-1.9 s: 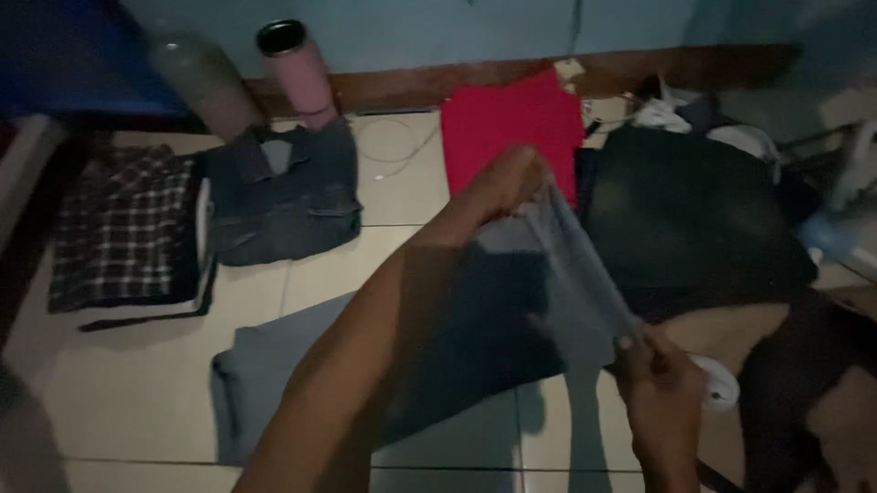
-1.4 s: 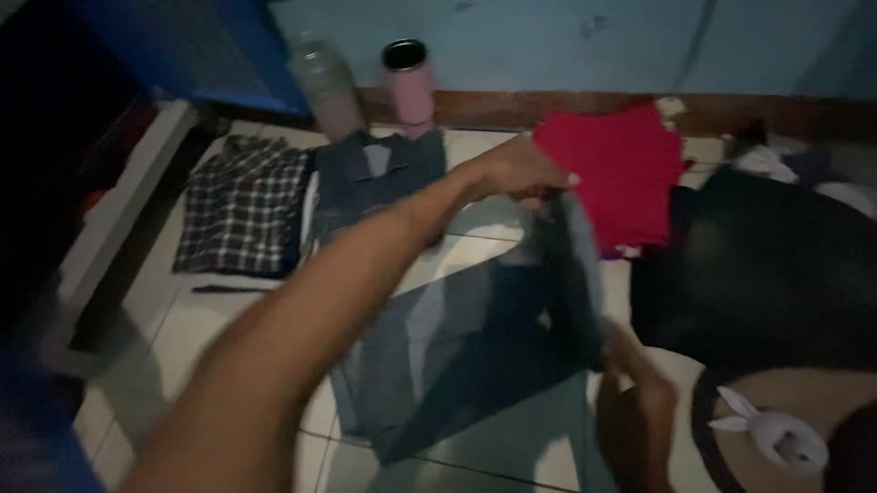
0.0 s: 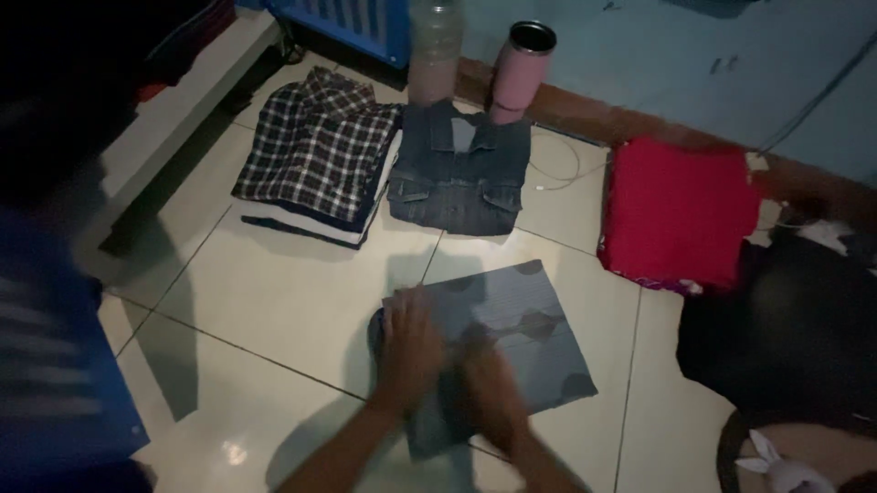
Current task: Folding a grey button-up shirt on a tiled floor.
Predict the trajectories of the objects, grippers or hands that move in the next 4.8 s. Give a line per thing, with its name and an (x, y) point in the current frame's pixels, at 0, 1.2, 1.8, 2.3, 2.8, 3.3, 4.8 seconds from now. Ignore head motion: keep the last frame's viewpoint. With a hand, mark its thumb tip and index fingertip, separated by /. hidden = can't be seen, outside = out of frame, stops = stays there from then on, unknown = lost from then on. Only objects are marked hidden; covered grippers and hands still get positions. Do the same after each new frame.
grey button-up shirt: (486, 349) (479, 337) (478, 331) (482, 338) (491, 339) (546, 333) (533, 337)
left hand: (430, 326)/(424, 298) (481, 340)/(469, 294) (472, 308)/(461, 269) (475, 370)/(475, 320) (492, 360)/(473, 323) (477, 297)/(500, 323) (451, 360)/(446, 357)
right hand: (465, 359)/(464, 351) (525, 314)/(559, 289) (519, 346)/(555, 317) (550, 345)/(574, 342) (560, 340)/(568, 344) (598, 295)/(605, 269) (577, 414)/(585, 408)

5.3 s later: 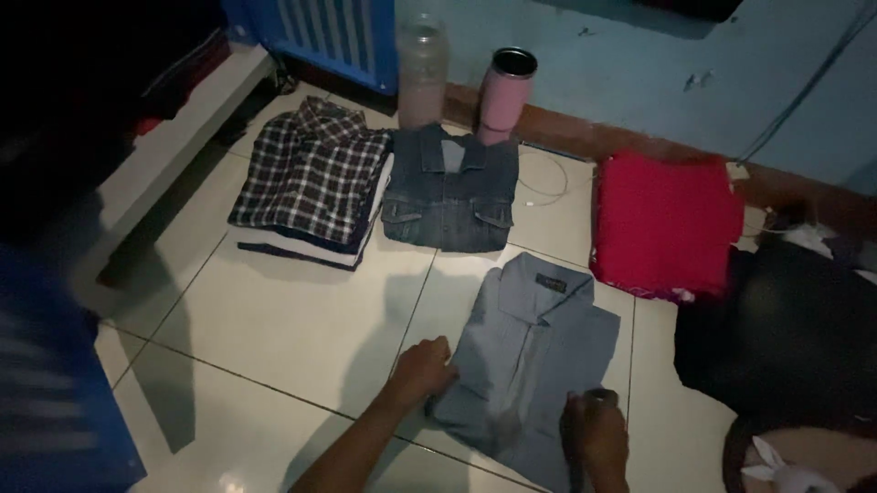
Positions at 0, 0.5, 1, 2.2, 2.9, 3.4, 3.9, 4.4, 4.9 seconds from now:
grey button-up shirt: (521, 367) (524, 368) (528, 364) (391, 222) (291, 156) (295, 165) (302, 166) (301, 247) (301, 238)
stack of folded clothes with plaid shirt: (312, 181) (312, 181) (312, 181) (312, 181) (312, 181) (312, 181) (304, 235) (319, 318) (319, 318)
left hand: (450, 374)/(437, 365) (498, 330)/(474, 316) (506, 301)/(478, 299) (320, 195)/(332, 170) (262, 171)/(229, 160) (239, 182)/(224, 173) (269, 198)/(231, 196) (219, 236)/(223, 264) (215, 182)/(222, 196)
right hand: (572, 398)/(597, 402) (573, 364)/(586, 371) (587, 341)/(609, 355) (444, 225)/(441, 202) (333, 166)/(341, 167) (337, 199)/(348, 192) (324, 219)/(353, 188) (382, 203)/(381, 207) (317, 169)/(335, 179)

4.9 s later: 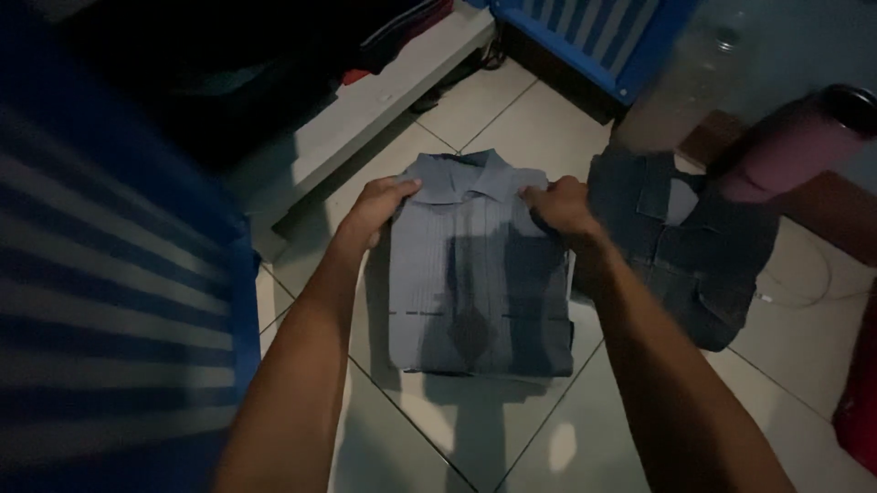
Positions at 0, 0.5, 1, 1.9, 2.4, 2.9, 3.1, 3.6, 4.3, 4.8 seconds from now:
grey button-up shirt: (480, 267) (484, 259) (486, 263) (479, 262) (477, 266) (475, 241) (475, 241) (475, 241) (475, 241) hidden
left hand: (417, 180)/(415, 193) (428, 171)/(433, 165) (431, 188)/(412, 159) (410, 320)/(398, 298) (458, 339)/(447, 287) (476, 374)/(481, 316) (461, 351)/(478, 296) (640, 402)/(678, 312) outside outside
right hand: (524, 190)/(537, 206) (536, 183)/(538, 179) (577, 195)/(593, 174) (567, 306)/(575, 307) (521, 340)/(541, 297) (524, 316)/(542, 283) (535, 318)/(543, 281) (779, 431)/(799, 372) unknown

